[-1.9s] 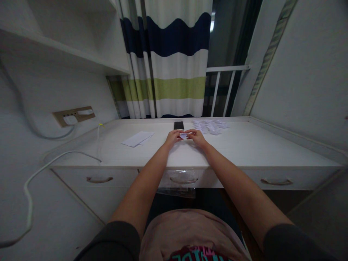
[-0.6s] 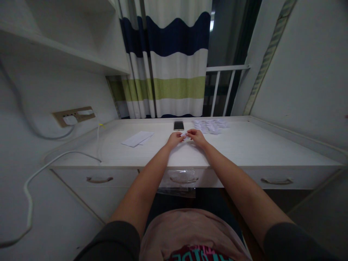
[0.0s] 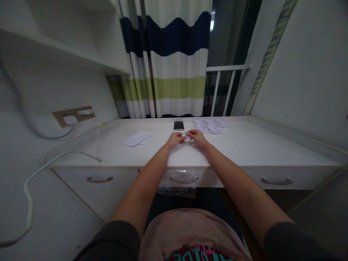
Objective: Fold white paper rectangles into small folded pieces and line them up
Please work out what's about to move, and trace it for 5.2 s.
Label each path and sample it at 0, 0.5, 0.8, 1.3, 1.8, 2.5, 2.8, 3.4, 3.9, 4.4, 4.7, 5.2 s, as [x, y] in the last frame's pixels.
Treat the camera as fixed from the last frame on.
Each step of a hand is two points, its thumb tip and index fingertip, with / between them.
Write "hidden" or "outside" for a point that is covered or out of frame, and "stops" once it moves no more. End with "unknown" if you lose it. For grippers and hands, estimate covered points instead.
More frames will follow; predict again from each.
left hand: [189, 138]/[186, 138] [189, 137]/[185, 138] [188, 134]/[185, 135] [186, 134]/[183, 132] [183, 134]/[184, 132] [182, 136]/[185, 134] [184, 135]/[185, 133] [184, 135]/[185, 136] [183, 138]/[185, 136] [182, 141]/[186, 134] [183, 140]/[186, 134] [182, 133]/[183, 132]

